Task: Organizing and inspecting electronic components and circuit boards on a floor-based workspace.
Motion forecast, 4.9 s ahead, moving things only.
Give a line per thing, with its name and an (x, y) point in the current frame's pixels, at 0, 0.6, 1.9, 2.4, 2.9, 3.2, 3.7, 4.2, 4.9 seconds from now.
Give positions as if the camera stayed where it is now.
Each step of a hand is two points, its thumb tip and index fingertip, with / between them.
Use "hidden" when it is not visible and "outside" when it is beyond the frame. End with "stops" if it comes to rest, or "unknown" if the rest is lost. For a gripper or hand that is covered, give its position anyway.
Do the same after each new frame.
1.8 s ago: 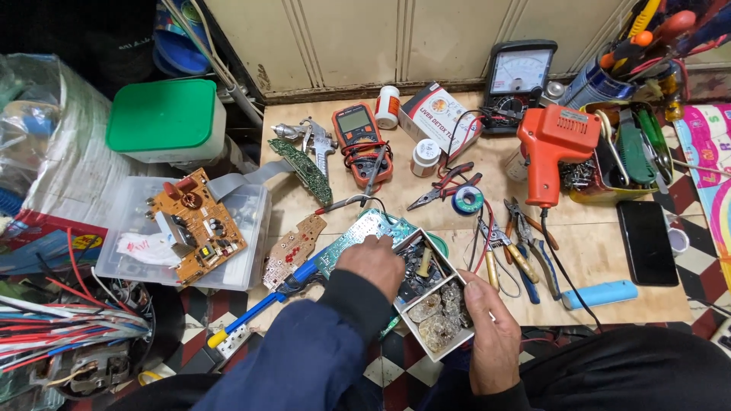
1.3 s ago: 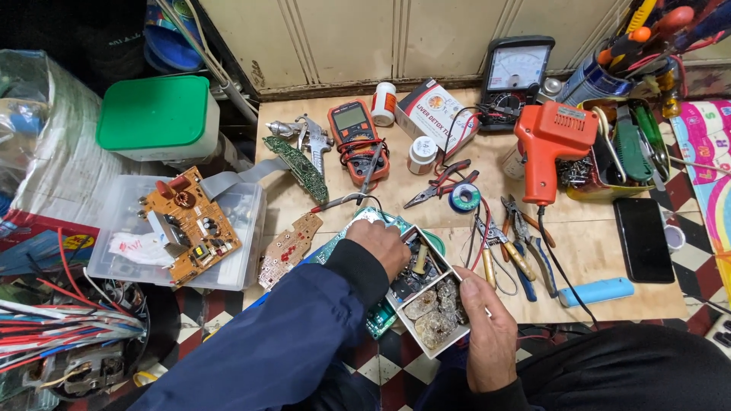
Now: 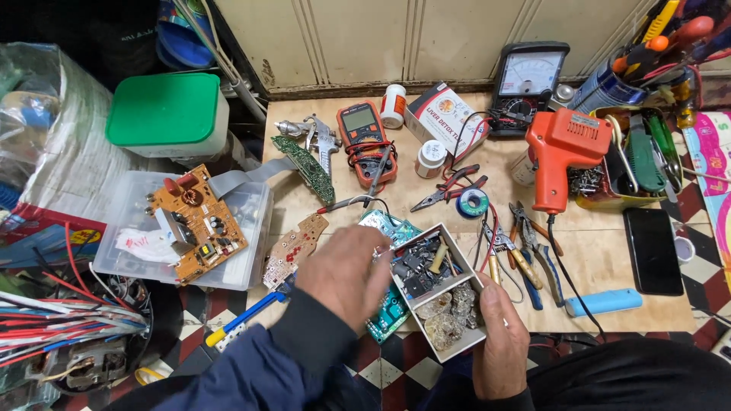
white two-compartment parts box: (441, 291) (439, 294) (428, 300) (428, 298) (425, 303) (426, 300) (437, 294) (432, 297) (428, 302)
left hand: (381, 255)/(384, 242) (432, 301)/(407, 267) (389, 281)/(387, 274) (381, 276)/(382, 277) (380, 272)/(374, 283) (380, 267)/(371, 281) (366, 263)/(364, 270) (411, 283)/(388, 234) (387, 269)/(395, 242)
right hand: (490, 292)/(468, 275) (488, 295)/(466, 277) (473, 299)/(454, 281) (474, 297)/(456, 278) (467, 300)/(451, 283) (472, 296)/(455, 281) (485, 296)/(470, 279) (480, 297)/(462, 282) (474, 296)/(453, 282)

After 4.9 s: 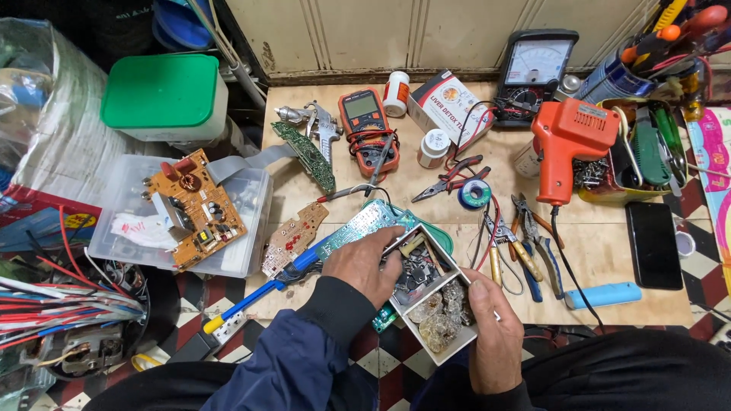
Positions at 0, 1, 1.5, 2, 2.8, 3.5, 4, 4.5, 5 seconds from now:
left hand: (390, 258)/(398, 231) (425, 281)/(399, 231) (390, 270)/(397, 230) (416, 265)/(389, 227) (399, 266)/(389, 217) (417, 273)/(406, 279) (417, 273)/(408, 277) (411, 274)/(405, 287) (416, 269)/(411, 270)
right hand: (478, 287)/(456, 272) (471, 289)/(451, 274) (470, 288)/(450, 274) (464, 289)/(444, 274) (461, 288)/(441, 274) (460, 291)/(442, 276) stops

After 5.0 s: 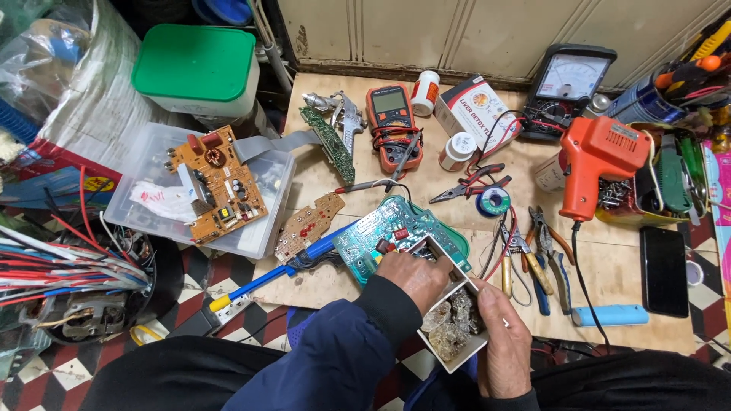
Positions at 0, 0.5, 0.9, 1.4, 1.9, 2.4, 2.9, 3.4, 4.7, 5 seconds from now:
white two-compartment parts box: (442, 301) (452, 292) (465, 289) (457, 304) (453, 307) (453, 308) (450, 306) stops
left hand: (436, 270)/(431, 270) (386, 236)/(376, 230) (384, 251)/(379, 252) (419, 304)/(426, 214) (426, 286)/(417, 231) (430, 267)/(415, 235) (399, 277)/(419, 236) (395, 284)/(415, 235) (390, 317)/(398, 290) (406, 330)/(417, 280)
right hand: (487, 295)/(467, 282) (503, 292)/(484, 278) (527, 298)/(501, 277) (508, 311)/(485, 285) (507, 310)/(483, 286) (511, 305)/(483, 285) (500, 309)/(483, 287) (499, 311)/(483, 288) (501, 306)/(482, 287) (503, 301)/(476, 282)

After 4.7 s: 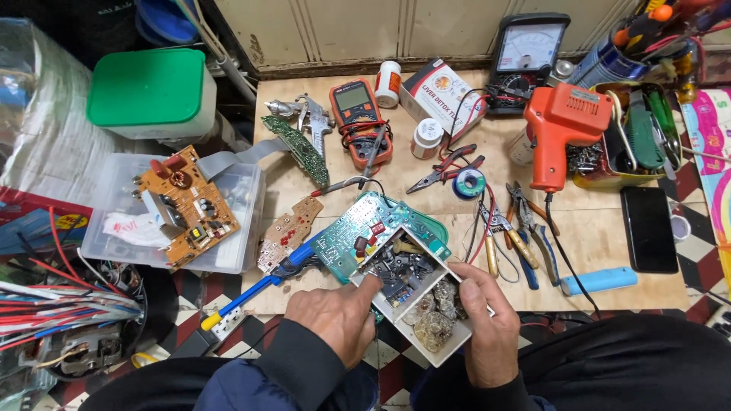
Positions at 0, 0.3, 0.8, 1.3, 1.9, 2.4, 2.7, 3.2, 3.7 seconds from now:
left hand: (360, 315)/(366, 287) (375, 325)/(383, 274) (391, 304)/(389, 247) (379, 280)/(376, 248) (384, 307)/(394, 280) (361, 304)/(369, 284) (368, 283)/(364, 280) (355, 318)/(381, 293) (355, 318)/(370, 294)

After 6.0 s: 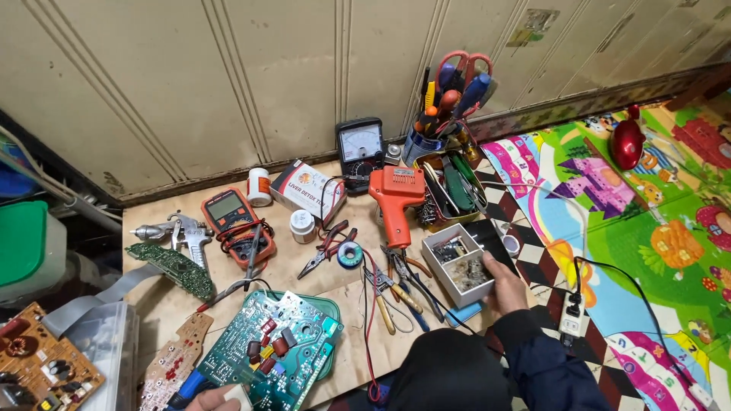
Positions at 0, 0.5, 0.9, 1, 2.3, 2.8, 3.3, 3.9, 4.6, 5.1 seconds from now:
translucent plastic tub of components: (29, 263) (29, 263) (29, 263) (29, 263) (29, 263) (29, 263) (96, 286) (109, 273) (331, 371) hidden
green plastic lid: (17, 242) (17, 242) (17, 242) (17, 242) (17, 242) (17, 242) (74, 266) (81, 253) (307, 362) outside
right hand: (490, 257)/(482, 257) (480, 252)/(480, 255) (482, 256)/(482, 260) (485, 256)/(486, 264) (184, 341)/(161, 365) outside outside/(19, 301) outside outside/(220, 368) outside

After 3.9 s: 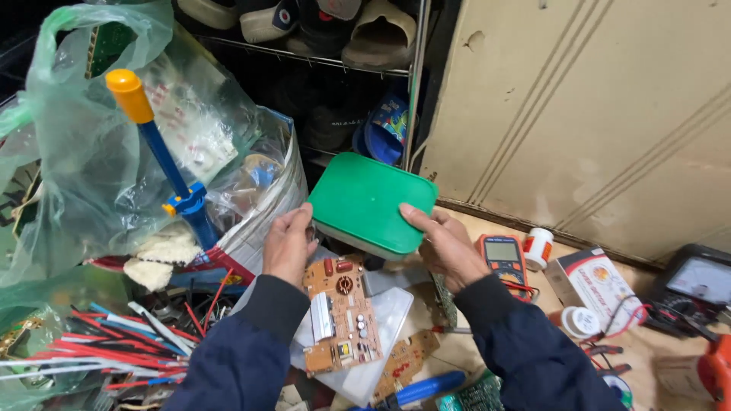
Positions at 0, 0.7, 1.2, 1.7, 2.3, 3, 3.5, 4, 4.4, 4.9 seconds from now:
translucent plastic tub of components: (368, 224) outside hidden hidden outside (425, 387) (386, 368) (352, 369) (349, 381) (371, 393)
green plastic lid: (371, 203) (500, 399) outside outside outside outside (620, 337) (572, 352) stops
large teal circuit board: (474, 397) (474, 397) (474, 397) (474, 397) (474, 397) (474, 397) (474, 397) (474, 397) (474, 397) (480, 351)
green plastic tray lid: (508, 363) (508, 363) (508, 363) (508, 363) (508, 363) (508, 363) (508, 363) (508, 363) (508, 363) (505, 344)
right hand: (404, 208)/(415, 222) (536, 393)/(519, 360) outside outside outside (604, 353)/(587, 381) (709, 330)/(707, 361) (673, 343)/(671, 375) outside (521, 410)/(503, 397)

